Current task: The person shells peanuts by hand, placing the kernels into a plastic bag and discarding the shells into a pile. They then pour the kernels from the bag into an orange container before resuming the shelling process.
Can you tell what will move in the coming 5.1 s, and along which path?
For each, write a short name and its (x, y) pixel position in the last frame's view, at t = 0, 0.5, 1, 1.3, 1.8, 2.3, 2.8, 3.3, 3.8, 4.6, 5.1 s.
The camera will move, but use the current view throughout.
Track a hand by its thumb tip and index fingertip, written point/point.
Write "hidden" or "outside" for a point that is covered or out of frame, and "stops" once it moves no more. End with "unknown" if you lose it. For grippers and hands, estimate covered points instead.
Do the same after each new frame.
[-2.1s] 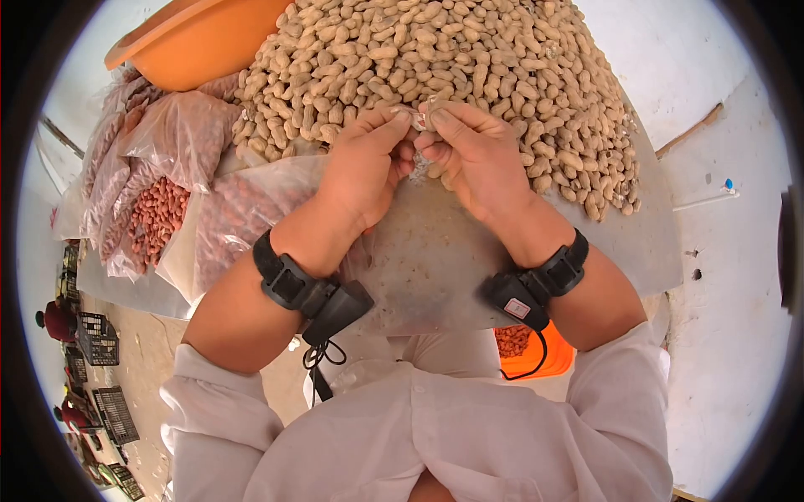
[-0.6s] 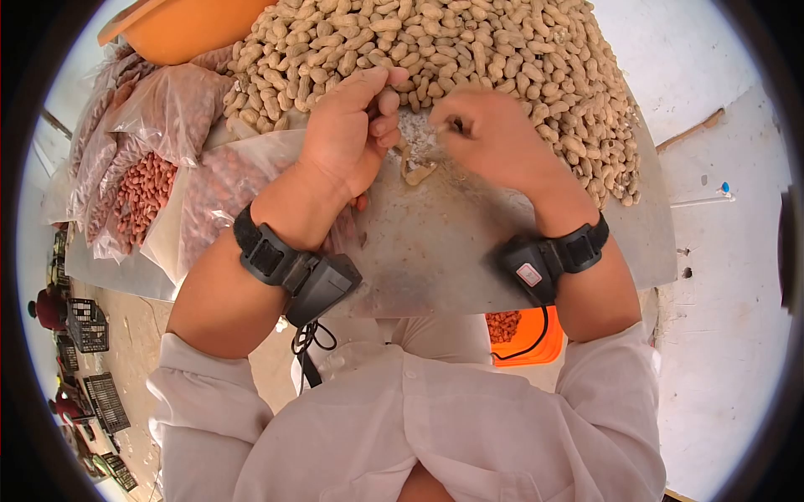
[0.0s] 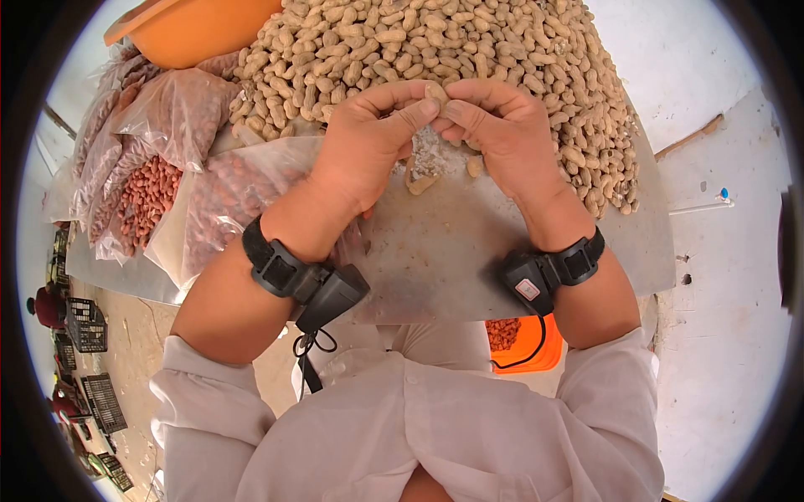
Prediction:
peanut pod: hidden hidden hidden hidden hidden hidden hidden (452, 101) (443, 117) (446, 106) (448, 110)
left hand: (430, 103)/(431, 96) (434, 105)/(434, 110) (423, 98)/(430, 106) (416, 91)/(432, 98) (411, 108)/(419, 118) (363, 78)/(378, 65) (396, 86)/(412, 83) (444, 109)/(450, 102) (442, 118)/(449, 120) (423, 90)/(447, 94) (423, 111)/(447, 104)
right hand: (451, 108)/(444, 91) (439, 122)/(439, 117) (447, 105)/(437, 106) (454, 98)/(444, 92) (445, 114)/(440, 97) (448, 144)/(433, 130) (438, 129)/(425, 115) (469, 89)/(449, 76) (436, 130)/(424, 100) (446, 118)/(448, 104) (451, 120)/(442, 97)

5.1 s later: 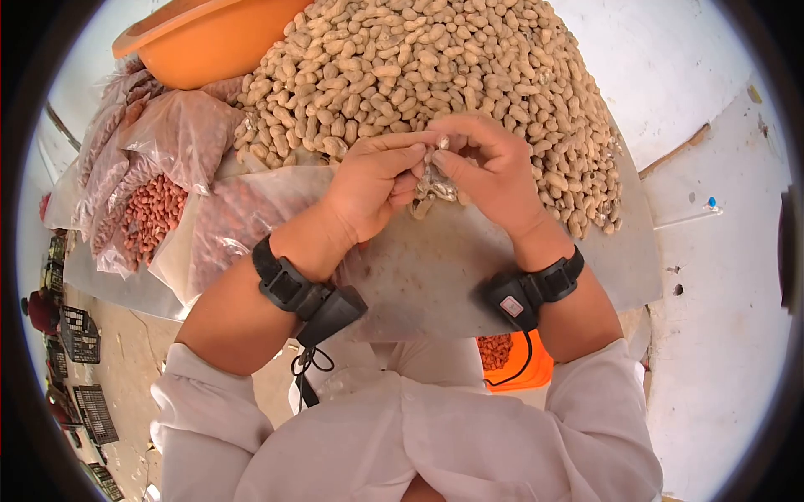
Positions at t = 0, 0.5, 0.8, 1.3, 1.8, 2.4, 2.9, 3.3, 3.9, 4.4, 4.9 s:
left hand: (416, 147)/(437, 139) (402, 134)/(417, 125) (408, 133)/(421, 127) (433, 148)/(440, 138) (442, 160)/(448, 161) (429, 140)/(444, 150) (417, 142)/(426, 144) (414, 158)/(425, 154) (416, 151)/(429, 149) (415, 148)/(428, 149) (414, 148)/(421, 150)
right hand: (441, 155)/(433, 135) (468, 199)/(461, 182) (465, 176)/(455, 164) (449, 153)/(439, 131) (431, 165)/(422, 137) (436, 157)/(428, 130) (444, 154)/(431, 132) (432, 161)/(424, 143) (433, 162)/(433, 136) stops

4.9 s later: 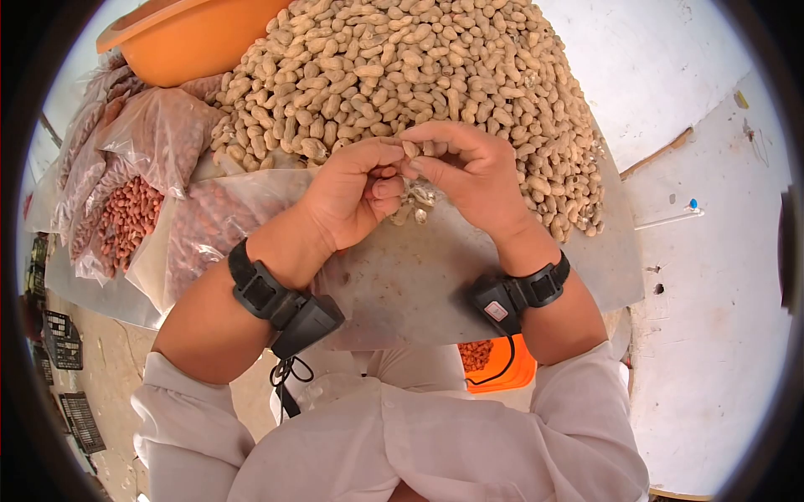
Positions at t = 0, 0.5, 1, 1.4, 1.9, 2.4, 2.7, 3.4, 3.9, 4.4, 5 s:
peanut pod: hidden hidden hidden hidden hidden (444, 159) (444, 162) (407, 138) (408, 146) (415, 146) (408, 147)
left hand: (396, 151)/(402, 153) (393, 147)/(399, 156) (391, 143)/(397, 153) (394, 143)/(393, 149) (379, 131)/(392, 135) (369, 118)/(374, 135) (382, 125)/(390, 137) (407, 141)/(416, 133) (409, 150)/(406, 153) (395, 132)/(409, 143) (391, 139)/(395, 157)
right hand: (416, 165)/(411, 138) (418, 166)/(410, 141) (422, 162)/(415, 136) (424, 165)/(418, 138) (420, 174)/(408, 150) (461, 171)/(456, 159) (451, 170)/(446, 156) (421, 155)/(423, 138) (411, 163)/(408, 145) (425, 148)/(421, 115) (419, 160)/(413, 121)

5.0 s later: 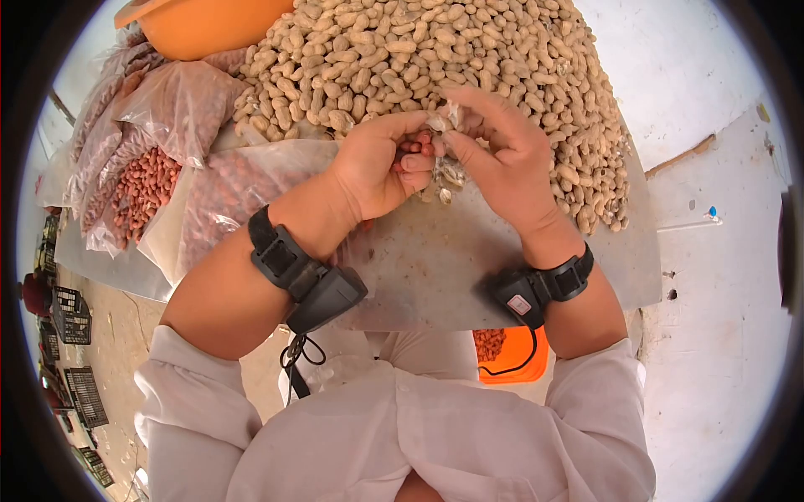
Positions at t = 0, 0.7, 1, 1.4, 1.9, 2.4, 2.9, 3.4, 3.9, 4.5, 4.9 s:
peanut pod: hidden hidden (484, 158) (454, 133) (448, 124) (451, 113) (451, 114) (442, 115) (433, 131) hidden hidden
handful of red peanut kernels: (413, 148) (418, 140) (420, 136) (423, 132) (419, 133) (415, 125) (411, 124) (414, 136) (417, 148) (390, 128) (395, 132)
left hand: (424, 114)/(427, 132) (397, 90)/(412, 91) (407, 94)/(420, 94) (456, 138)/(458, 128) (449, 139)/(448, 134) (451, 123)/(454, 123) (443, 122)/(448, 124) (424, 106)/(434, 117) (423, 113)/(426, 132) (393, 88)/(413, 101) (403, 92)/(423, 103)
right hand: (454, 136)/(449, 95) (500, 169)/(487, 158) (490, 161)/(483, 151) (463, 118)/(455, 116) (455, 122)/(445, 125) (458, 113)/(447, 109) (462, 116)/(450, 110) (465, 113)/(449, 103) (446, 141)/(436, 118) (476, 141)/(468, 130) (474, 154)/(461, 142)

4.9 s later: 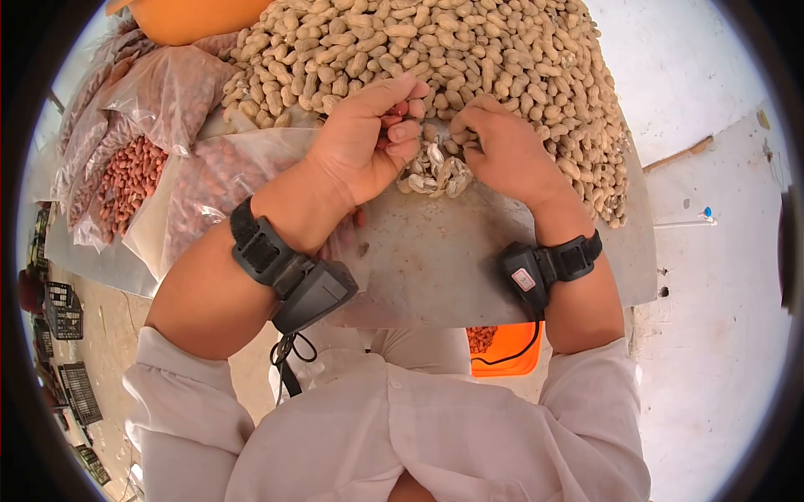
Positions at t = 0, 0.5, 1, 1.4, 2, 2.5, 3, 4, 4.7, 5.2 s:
peanut pod: hidden hidden (463, 108) (450, 112) (451, 110) (440, 104) (451, 98) (467, 161) (444, 213) (444, 213)
peanut pod: hidden hidden hidden hidden hidden hidden hidden hidden (457, 102) (453, 121)
handful of red peanut kernels: (393, 118) hidden hidden hidden hidden (409, 129) (408, 134) hidden (411, 114) (417, 127)
left hand: (404, 76)/(424, 89) (415, 83)/(428, 88) (447, 104)/(465, 98) (443, 103)/(452, 108) (439, 97)/(448, 108) (423, 93)/(442, 105) (425, 96)/(437, 116) (407, 78)/(420, 87) (457, 111)/(462, 103) (455, 130)/(458, 138)
right hand: (474, 144)/(462, 131) (467, 122)/(461, 114) (479, 100)/(456, 81) (451, 120)/(439, 92) (457, 115)/(439, 91) (458, 117)/(450, 90) (461, 115)/(459, 89) (475, 156)/(469, 139) (478, 114)/(472, 94) (449, 136)/(442, 106)

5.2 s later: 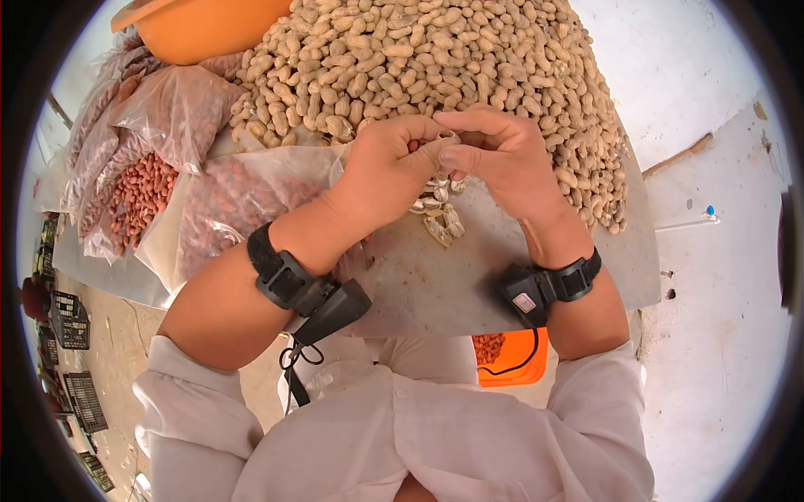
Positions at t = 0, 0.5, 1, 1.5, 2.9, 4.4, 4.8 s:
handful of red peanut kernels: (415, 146) (414, 151) (414, 156) (382, 131) (408, 134) (405, 130) (410, 142)
left hand: (450, 147)/(454, 154) (430, 111)/(449, 125) (427, 127)/(434, 141) (385, 90)/(397, 107) (448, 130)/(450, 125) (440, 129)/(448, 132) (437, 121)/(453, 124)
right hand: (444, 153)/(437, 124) (458, 137)/(454, 108) (455, 148)/(445, 122) (462, 164)/(445, 147) (445, 147)/(441, 117) (459, 133)/(450, 107) (458, 135)/(454, 118)

